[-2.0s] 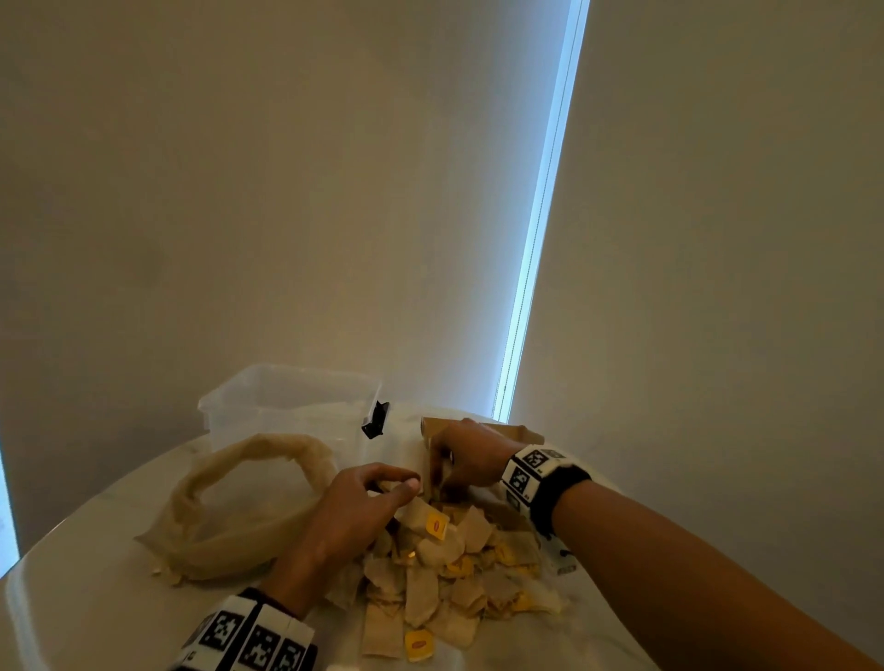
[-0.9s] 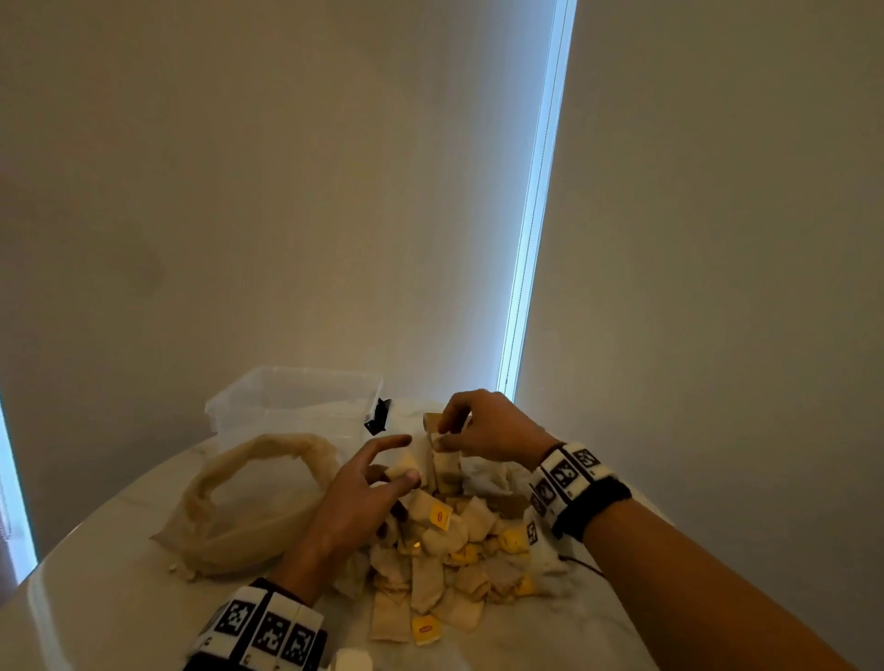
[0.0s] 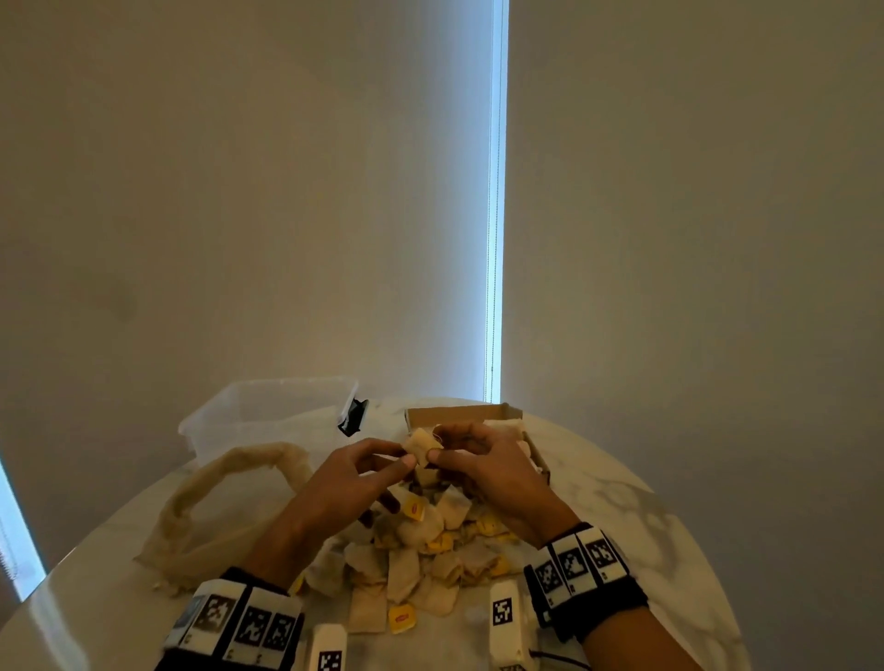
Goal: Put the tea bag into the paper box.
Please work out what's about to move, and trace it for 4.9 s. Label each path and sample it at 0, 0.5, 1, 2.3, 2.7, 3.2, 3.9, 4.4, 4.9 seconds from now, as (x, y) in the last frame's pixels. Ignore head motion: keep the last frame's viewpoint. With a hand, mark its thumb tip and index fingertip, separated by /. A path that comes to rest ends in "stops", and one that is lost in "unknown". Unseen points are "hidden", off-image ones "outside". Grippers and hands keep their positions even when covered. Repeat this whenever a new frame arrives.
beige tea bag: (421, 450) (412, 456) (413, 464) (413, 445) (435, 435) (417, 464) hidden hidden hidden
left hand: (410, 455)/(410, 448) (404, 460)/(402, 453) (404, 464)/(405, 450) (393, 453)/(393, 444) (378, 475)/(385, 474) (359, 448)/(367, 442) (333, 418)/(357, 441) (325, 417)/(351, 440) (287, 403)/(334, 437)
right hand: (436, 452)/(436, 430) (428, 435)/(422, 444) (424, 459)/(421, 439) (423, 434)/(408, 431) (441, 448)/(427, 430) (421, 474)/(412, 452) (422, 473)/(423, 456) (420, 458)/(425, 454) (384, 471)/(381, 457)

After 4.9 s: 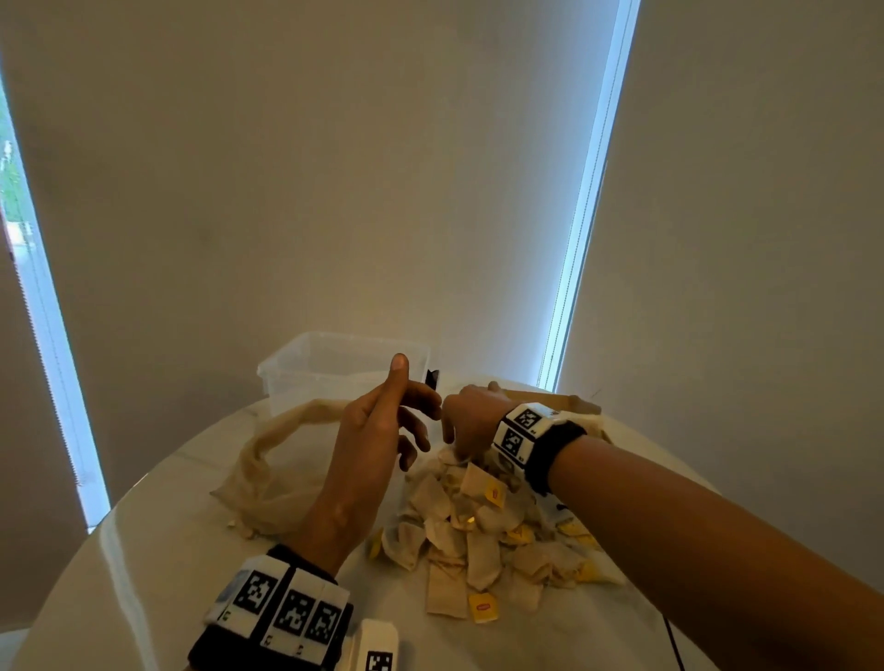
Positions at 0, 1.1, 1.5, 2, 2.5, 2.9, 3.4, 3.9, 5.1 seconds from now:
tea bag with yellow tag: (481, 484) (481, 484) (481, 484) (495, 489) (502, 442) (472, 444) (520, 491) (533, 435) (503, 449)
folded beige tea bag: hidden hidden hidden hidden hidden hidden (467, 475) (451, 463) hidden
left hand: (396, 362)/(438, 406) (458, 507)/(460, 477) (433, 487)/(445, 476) (460, 473)/(475, 474) (498, 425)/(500, 428) (464, 431)/(471, 420) (514, 479)/(506, 467) (467, 473)/(481, 457) (508, 450)/(502, 451)
right hand: (454, 447)/(452, 432) (517, 443)/(519, 435) (515, 503)/(501, 497) (528, 494)/(523, 487) (513, 474)/(514, 469) (514, 480)/(506, 469) (520, 460)/(500, 443) (545, 419)/(534, 392) (512, 438)/(509, 414)

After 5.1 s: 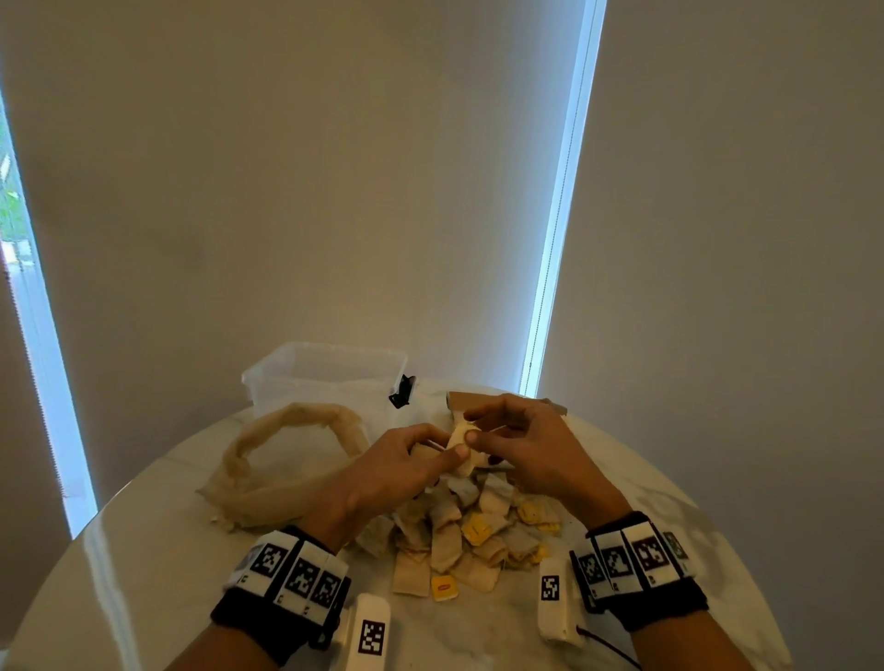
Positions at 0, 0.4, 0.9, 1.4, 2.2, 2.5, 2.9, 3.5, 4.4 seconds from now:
tea bag with yellow tag: (464, 444) (468, 448) (483, 419) (466, 444) (466, 446) (466, 448) (467, 449) hidden hidden
left hand: (465, 443)/(462, 445) (437, 418)/(436, 427) (430, 414)/(432, 424) (426, 412)/(429, 421) (429, 415)/(429, 423) (428, 418)/(431, 426) (429, 416)/(432, 425) (427, 418)/(430, 424) (438, 430)/(436, 430)
right hand: (469, 433)/(468, 412) (474, 442)/(470, 431) (486, 404)/(476, 409) (474, 440)/(464, 435) (465, 429)/(465, 424) (462, 448)/(463, 435) (468, 439)/(470, 423) (467, 439)/(466, 427) (437, 408)/(431, 397)

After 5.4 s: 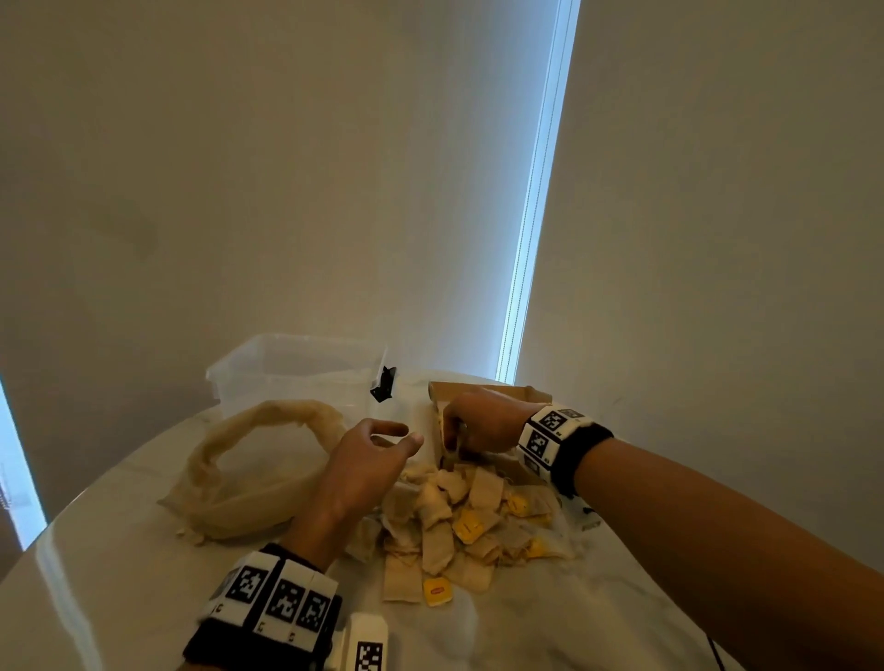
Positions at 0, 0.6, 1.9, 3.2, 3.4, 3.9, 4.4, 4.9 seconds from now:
beige tea bag: hidden hidden hidden (427, 449) (420, 436) (430, 433) (440, 412) (425, 432)
left hand: (417, 426)/(404, 420) (417, 423)/(410, 419) (444, 462)/(446, 448) (427, 444)/(426, 425) (417, 436)/(415, 415) (417, 437)/(413, 422) (411, 410)/(405, 409) (411, 422)/(408, 414)
right hand: (463, 443)/(450, 442) (452, 433)/(454, 426) (456, 439)/(453, 430) (439, 442)/(442, 418) (443, 425)/(440, 419) (453, 428)/(454, 411) (465, 409)/(464, 398) (454, 442)/(446, 427)

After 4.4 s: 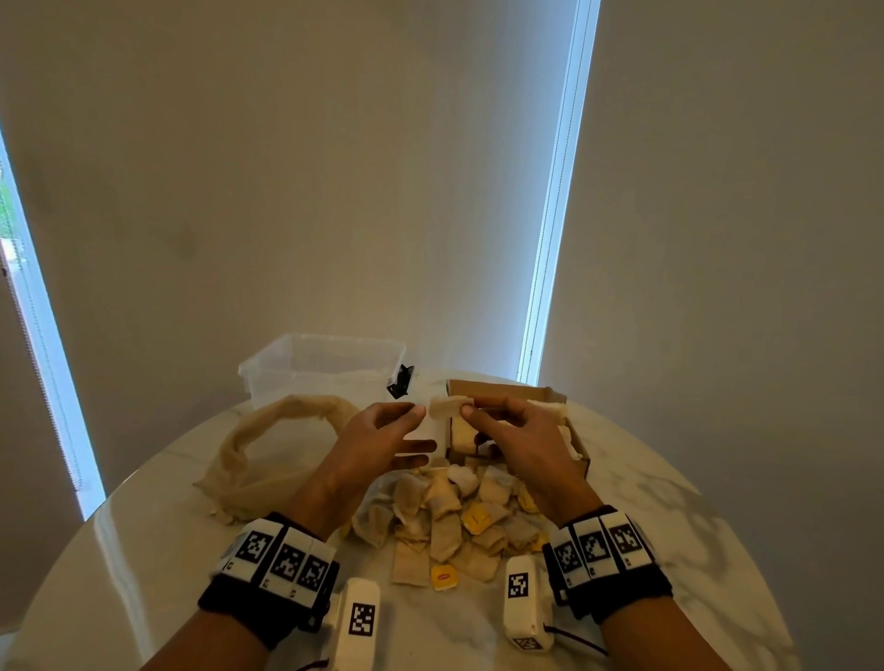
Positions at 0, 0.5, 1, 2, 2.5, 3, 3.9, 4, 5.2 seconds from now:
beige tea bag: (449, 407) (435, 426) (443, 425) (450, 418) (455, 449) (453, 434) (442, 441) (443, 441) (433, 443)
left hand: (421, 405)/(417, 404) (421, 416)/(419, 409) (443, 419)/(432, 402) (441, 419)/(447, 392) (442, 439)/(443, 436) (438, 432)/(437, 426) (435, 435)/(432, 407) (434, 435)/(432, 408) (431, 422)/(430, 416)
right hand: (473, 404)/(473, 394) (462, 436)/(454, 421) (458, 428)/(458, 414) (462, 421)/(451, 414) (454, 413)/(454, 393) (463, 421)/(465, 402) (458, 422)/(463, 401) (455, 424)/(460, 409) (439, 431)/(436, 409)

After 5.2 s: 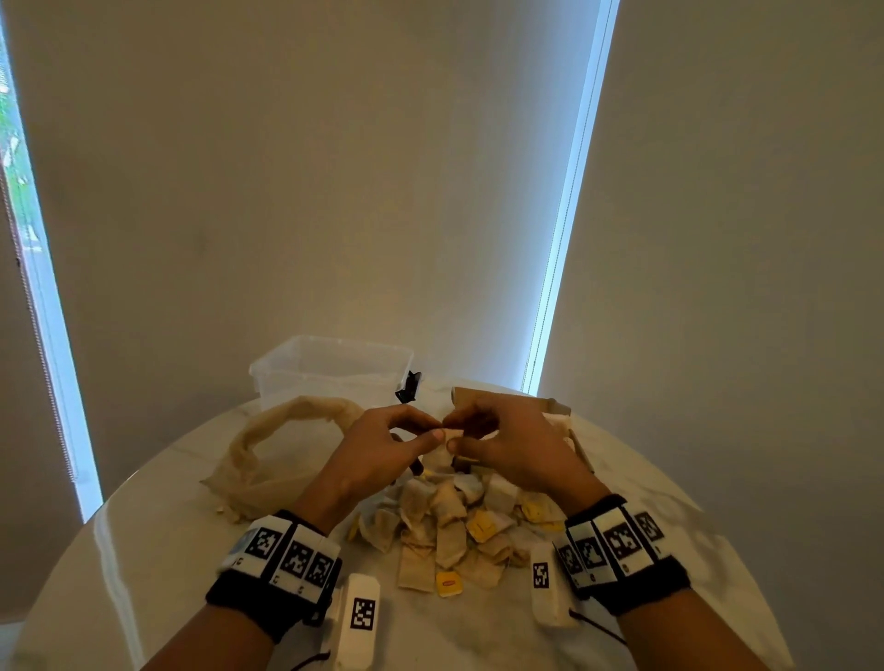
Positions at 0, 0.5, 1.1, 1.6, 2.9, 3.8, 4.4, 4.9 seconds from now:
beige tea bag: (442, 451) (442, 442) (466, 453) hidden hidden hidden hidden hidden
tea bag with yellow tag: hidden hidden hidden hidden (461, 452) (454, 437) (417, 425) (412, 424)
left hand: (442, 430)/(440, 424) (439, 428)/(431, 412) (424, 416)/(420, 401) (421, 413)/(419, 400) (394, 521)/(397, 500) (425, 453)/(449, 426) (410, 404)/(416, 396) (398, 407)/(421, 402)
right hand: (449, 439)/(446, 417) (441, 432)/(439, 423) (470, 451)/(463, 441) (466, 454)/(464, 437) (469, 444)/(460, 438) (478, 435)/(468, 434) (467, 458)/(466, 436) (476, 495)/(453, 486)

